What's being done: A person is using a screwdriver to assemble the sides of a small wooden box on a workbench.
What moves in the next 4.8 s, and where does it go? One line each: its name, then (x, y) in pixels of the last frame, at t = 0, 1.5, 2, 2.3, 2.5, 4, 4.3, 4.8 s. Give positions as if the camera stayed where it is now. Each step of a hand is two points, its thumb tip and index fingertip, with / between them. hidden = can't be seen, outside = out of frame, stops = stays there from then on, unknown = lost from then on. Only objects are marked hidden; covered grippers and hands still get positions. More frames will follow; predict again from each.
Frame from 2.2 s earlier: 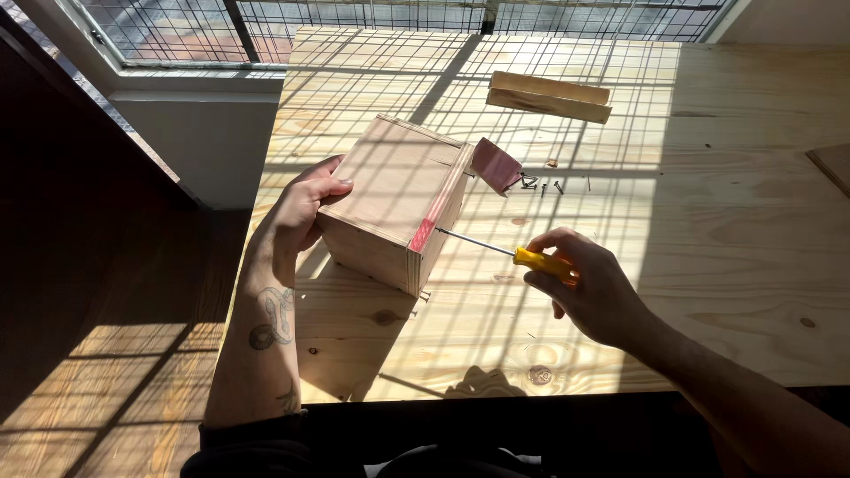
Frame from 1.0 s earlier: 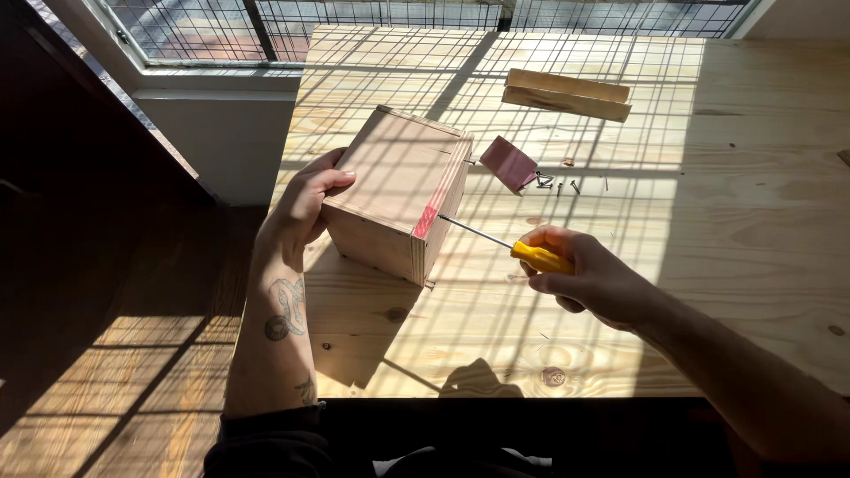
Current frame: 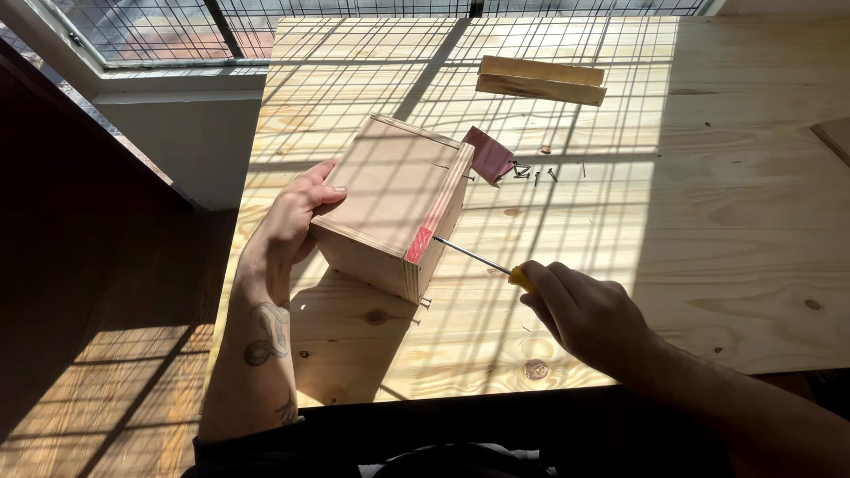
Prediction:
small plywood box: (394, 206) (399, 206) (400, 208) (397, 209) (393, 208) (356, 203) stops
yellow-handled screwdriver: (517, 275) (520, 273) (521, 273) (516, 274) (510, 277) (502, 221) stops
left hand: (347, 191)/(360, 159) (347, 191)/(362, 159) (346, 194)/(361, 162) (349, 193)/(365, 161) (348, 190)/(367, 158) (290, 168)/(308, 170) (289, 167)/(298, 166) (292, 175)/(310, 148)
right hand: (528, 296)/(522, 272) (538, 259)/(512, 292) (531, 286)/(524, 266) (525, 277)/(526, 294) (516, 279)/(513, 295) (505, 238)/(499, 213) (523, 209)/(500, 226) (512, 233)/(509, 210)

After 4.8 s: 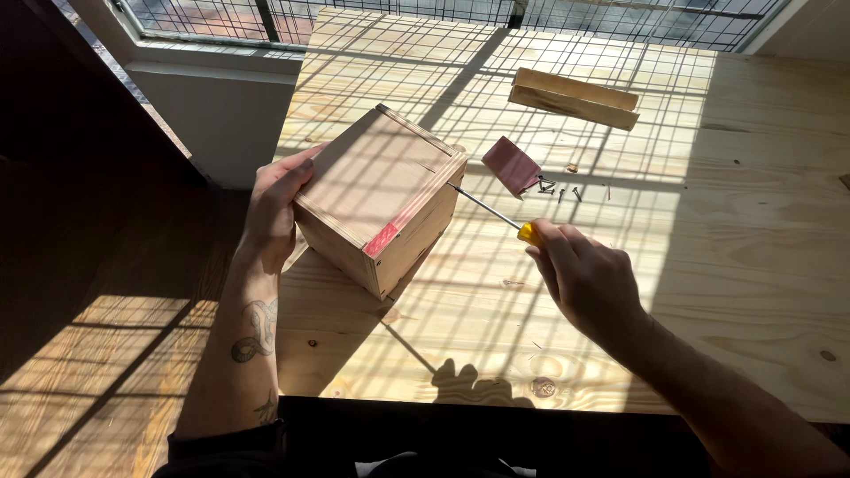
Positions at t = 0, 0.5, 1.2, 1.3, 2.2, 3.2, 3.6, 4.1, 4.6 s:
yellow-handled screwdriver: (526, 231) (530, 221) (530, 214) (528, 216) (521, 224) (529, 210) (520, 223) (517, 226) (520, 219)
right hand: (534, 247)/(534, 224) (541, 235)/(534, 217) (546, 234)/(540, 209) (540, 236)/(539, 208) (549, 218)/(522, 224) (541, 230)/(536, 206) (540, 214)/(524, 238) (528, 246)/(524, 219) (528, 240)/(528, 219)

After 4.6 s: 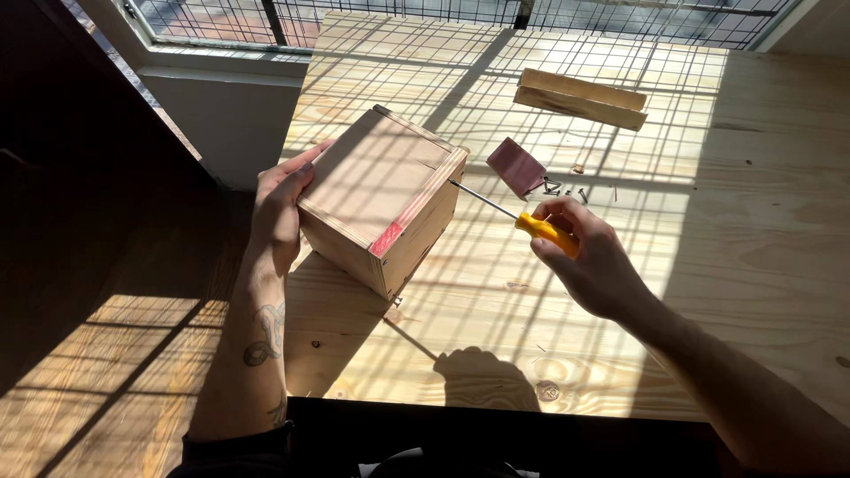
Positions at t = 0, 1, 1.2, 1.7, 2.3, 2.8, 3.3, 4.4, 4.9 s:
yellow-handled screwdriver: (525, 222) (521, 226) (523, 222) (525, 215) (525, 214) (520, 218) (530, 205) (528, 212) (519, 219)
right hand: (532, 242)/(533, 221) (530, 246)/(530, 219) (540, 213)/(525, 240) (540, 233)/(535, 211) (532, 227)/(527, 217) (530, 219)/(523, 225) (537, 226)/(537, 201) (537, 222)/(540, 213) (521, 213)/(519, 230)

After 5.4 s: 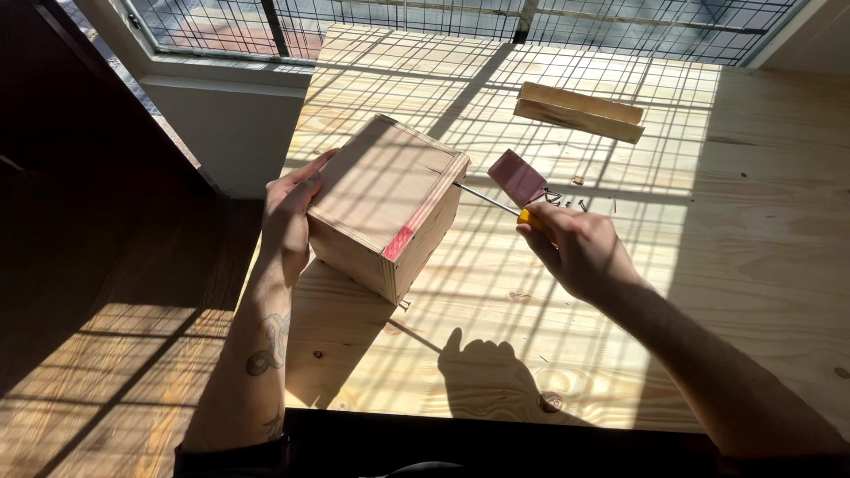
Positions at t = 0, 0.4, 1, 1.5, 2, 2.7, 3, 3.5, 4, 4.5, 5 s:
small plywood box: (388, 207) (390, 206) (380, 204) (381, 221) (418, 184) (426, 184) (430, 186) (437, 198) (438, 198) (465, 218) (464, 211)
yellow-handled screwdriver: (526, 216) (585, 205) (576, 221) (575, 221) (577, 221) (576, 221) (577, 221) (577, 221) (592, 209) (625, 199) (635, 194)
left hand: (325, 181)/(338, 148) (310, 173)/(319, 143) (272, 219)/(317, 198) (306, 245)/(335, 245) (364, 121)/(372, 148) (303, 153)/(358, 148) (357, 192)/(390, 178) (416, 247)/(416, 222) (341, 174)/(370, 193) (412, 90)/(411, 80) (525, 244)/(539, 201)
right hand: (523, 228)/(523, 212) (577, 211)/(584, 209) (570, 231)/(578, 219) (569, 230)/(577, 218) (571, 231)/(578, 218) (571, 232)/(579, 218) (571, 231)/(580, 218) (573, 233)/(580, 219) (586, 219)/(596, 212) (622, 205)/(620, 204) (634, 203)/(627, 199)

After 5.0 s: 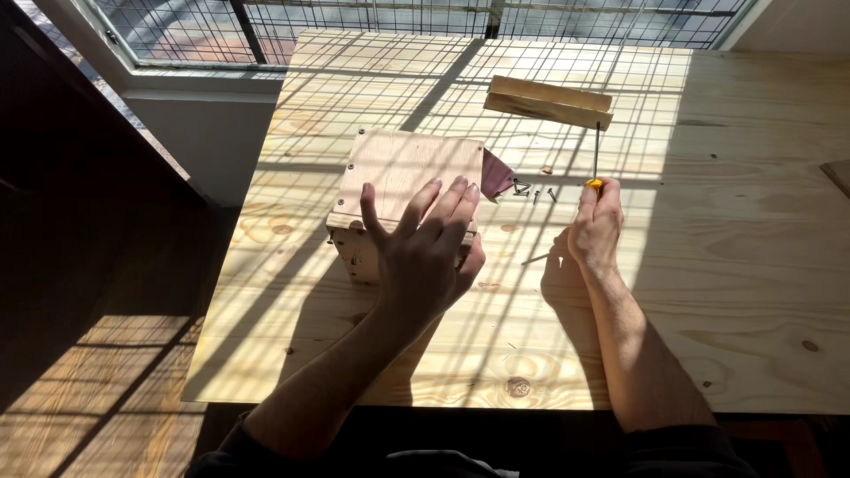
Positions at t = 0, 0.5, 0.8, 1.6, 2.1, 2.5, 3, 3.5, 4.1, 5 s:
small plywood box: (406, 202) (405, 198) (402, 195) (391, 188) (394, 190) stops
yellow-handled screwdriver: (595, 181) (597, 186) (574, 202) (553, 204) (555, 203) (561, 199) (570, 200) (562, 204) (491, 222) (540, 198)
small dark screw: hidden hidden hidden hidden hidden hidden hidden (512, 196) (454, 207) (454, 211)
left hand: (471, 233)/(478, 189) (376, 234)/(378, 172) (362, 221)/(367, 162) (464, 243)/(467, 190) (454, 261)/(460, 208) (456, 269)/(460, 215) (472, 204)/(405, 155) (447, 224)/(415, 158) (451, 226)/(422, 161) (449, 228)/(424, 164)
right hand: (593, 189)/(588, 186) (584, 195)/(587, 188) (565, 196)/(565, 191) (550, 205)/(549, 195) (552, 205)/(548, 198) (562, 204)/(558, 195) (567, 199)/(565, 192) (512, 179)/(516, 176) (451, 196)/(454, 195) (518, 206)/(532, 193)

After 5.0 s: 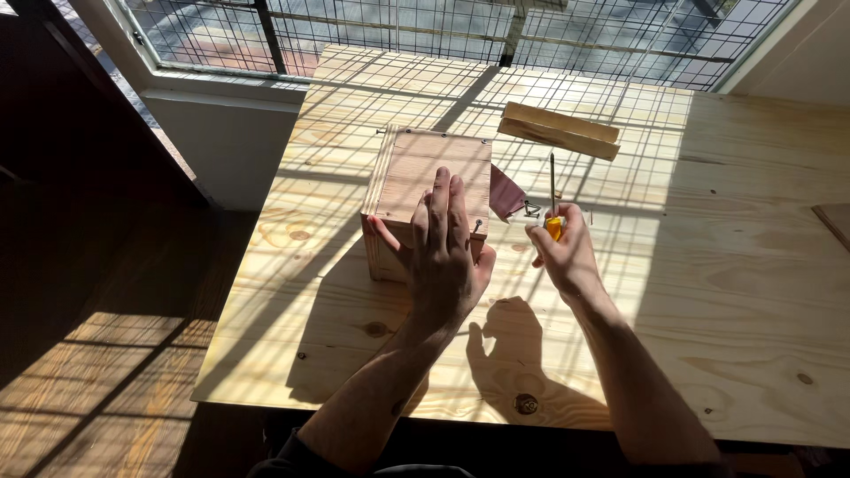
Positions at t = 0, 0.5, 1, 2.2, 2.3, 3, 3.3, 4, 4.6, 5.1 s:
yellow-handled screwdriver: (554, 220) (594, 152) (538, 161) (516, 161) (510, 158) (506, 155) (507, 158) (502, 155) stops
left hand: (470, 243)/(455, 181) (482, 247)/(459, 183) (479, 245)/(458, 183) (472, 244)/(454, 182) (470, 242)/(453, 181) (468, 238)/(457, 183) (482, 248)/(448, 200) (483, 246)/(429, 195) stops
right hand: (533, 227)/(546, 215) (603, 139)/(638, 116) (555, 132)/(581, 66) (533, 147)/(530, 74) (527, 147)/(523, 73) (485, 121)/(504, 61) (492, 124)/(503, 75) (490, 131)/(509, 32) (490, 108)/(509, 15) (476, 115)/(497, 27)

